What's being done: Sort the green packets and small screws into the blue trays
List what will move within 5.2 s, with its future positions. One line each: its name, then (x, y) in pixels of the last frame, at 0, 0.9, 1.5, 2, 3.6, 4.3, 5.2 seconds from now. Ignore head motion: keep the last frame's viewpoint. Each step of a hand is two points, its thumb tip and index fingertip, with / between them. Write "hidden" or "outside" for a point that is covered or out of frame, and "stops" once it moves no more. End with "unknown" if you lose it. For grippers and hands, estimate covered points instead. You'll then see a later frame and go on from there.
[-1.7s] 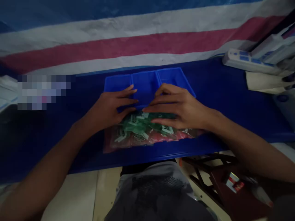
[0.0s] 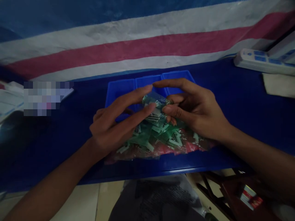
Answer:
green packet of screws and plugs: (156, 106) (177, 77) (176, 97) (176, 97) (176, 97) (176, 97) hidden
green packet of screws and plugs: hidden (159, 127) (159, 127) (159, 127) (158, 107) (147, 111) (179, 96)
left hand: (140, 115)/(161, 105) (142, 114)/(144, 105) (140, 116)/(143, 108) (135, 116)/(141, 108) (141, 118)/(145, 93) (139, 114)/(135, 94) (138, 118)/(150, 111)
right hand: (159, 110)/(151, 87) (182, 84)/(183, 88) (172, 100)/(169, 93) (166, 112)/(158, 103) (167, 115)/(166, 90) (164, 118)/(159, 99) (172, 95)/(175, 93)

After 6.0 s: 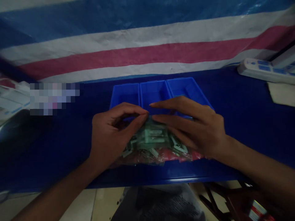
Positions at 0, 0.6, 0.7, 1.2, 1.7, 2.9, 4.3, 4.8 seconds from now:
green packet of screws and plugs: (153, 133) (163, 116) (173, 122) (159, 117) (187, 76) (179, 101) stops
left hand: (146, 114)/(146, 114) (144, 119)/(158, 92) (145, 121)/(167, 94) (141, 114)/(147, 108) (133, 104)/(133, 86) (145, 120)/(147, 114) (147, 114)/(151, 118) (144, 117)/(152, 117)
right hand: (161, 123)/(149, 123) (169, 118)/(179, 114) (170, 114)/(176, 110) (174, 118)/(164, 115) (188, 79)/(187, 70) (177, 106)/(169, 95) (170, 116)/(170, 113) (176, 121)/(171, 113)

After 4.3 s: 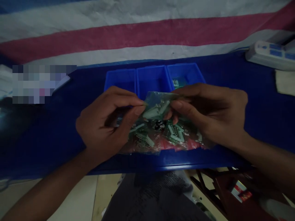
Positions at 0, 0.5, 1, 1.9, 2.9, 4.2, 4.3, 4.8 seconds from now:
green packet of screws and plugs: (158, 106) (153, 107) (183, 90) (183, 91) (183, 94) (183, 94) hidden hidden
green packet of screws and plugs: hidden hidden hidden (177, 132) (177, 132) (158, 113) (158, 111) (147, 113)
left hand: (141, 103)/(146, 107) (138, 106)/(146, 106) (140, 99)/(153, 105) (121, 85)/(133, 91) (143, 110)/(150, 101) (150, 110)/(150, 105) (151, 108)/(148, 106) (142, 102)/(149, 97)
right hand: (167, 105)/(167, 101) (174, 110)/(168, 101) (190, 82)/(184, 74) (189, 89)/(182, 86) (190, 94)/(176, 91) (168, 110)/(161, 107) (171, 108)/(162, 103) (170, 120)/(157, 103)

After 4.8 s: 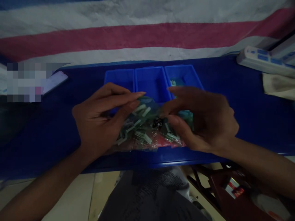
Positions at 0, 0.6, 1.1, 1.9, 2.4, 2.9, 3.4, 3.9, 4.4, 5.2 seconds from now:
green packet of screws and plugs: (145, 110) (156, 114) (154, 117) (159, 107) (178, 88) (180, 86) (180, 86) (180, 86) (180, 86) hidden
green packet of screws and plugs: hidden hidden hidden (174, 127) (174, 127) (174, 127) (174, 123) (155, 111) (156, 112) (177, 87)
left hand: (140, 100)/(147, 95) (150, 116)/(160, 98) (146, 109)/(164, 96) (148, 110)/(154, 97) (130, 97)/(139, 81) (139, 105)/(146, 100) (143, 112)/(158, 109) (143, 111)/(144, 106) (141, 110)/(147, 101) (134, 105)/(149, 100)
right hand: (167, 117)/(154, 101) (167, 115)/(158, 119) (165, 117)/(156, 116) (169, 111)/(158, 105) (184, 79)/(179, 76) (180, 117)/(167, 114) (174, 120)/(168, 117) (163, 131)/(156, 113) (162, 123)/(158, 119) (180, 84)/(174, 85)

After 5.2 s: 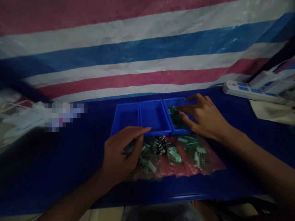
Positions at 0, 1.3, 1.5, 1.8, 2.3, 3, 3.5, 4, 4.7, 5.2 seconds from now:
green packet of screws and plugs: (148, 165) (166, 142) (162, 143) (160, 141) (160, 135) (164, 142) (171, 128) (179, 117) stops
left hand: (142, 134)/(153, 131) (158, 142)/(164, 137) (164, 155)/(156, 142) (161, 149)/(157, 146) (152, 136)/(156, 130) (160, 145)/(162, 142) (154, 135)/(156, 114) (139, 126)/(139, 114) (144, 133)/(152, 130) (140, 127)/(146, 124)
right hand: (179, 113)/(175, 113) (172, 134)/(171, 139) (168, 141)/(180, 151) (165, 145)/(167, 146) (172, 138)/(166, 139) (175, 144)/(172, 130) (178, 121)/(173, 119) (177, 118)/(175, 112) (152, 168)/(144, 158) (154, 153)/(148, 154)

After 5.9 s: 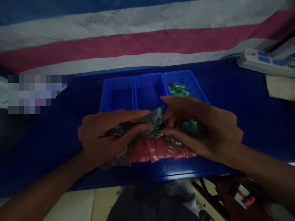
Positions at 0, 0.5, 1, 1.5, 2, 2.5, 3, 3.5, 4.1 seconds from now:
green packet of screws and plugs: (153, 122) (182, 89) (181, 96) (175, 94) (175, 94) (175, 94) (175, 94) (175, 94) hidden
green packet of screws and plugs: (145, 129) (145, 129) (145, 129) (145, 121) (157, 111) (160, 110) (161, 115) (157, 129) (178, 96)
left hand: (148, 122)/(150, 114) (138, 111)/(146, 100) (131, 104)/(136, 99) (133, 110)/(145, 98) (142, 118)/(154, 109) (141, 119)/(154, 91) (148, 124)/(161, 109) (158, 135)/(168, 111) (129, 108)/(136, 94)
right hand: (162, 131)/(155, 102) (192, 89)/(187, 70) (176, 85)/(174, 79) (161, 125)/(151, 127) (165, 122)/(161, 105) (170, 113)/(181, 96) (169, 132)/(174, 119) (165, 130)/(156, 115) (174, 80)/(176, 82)

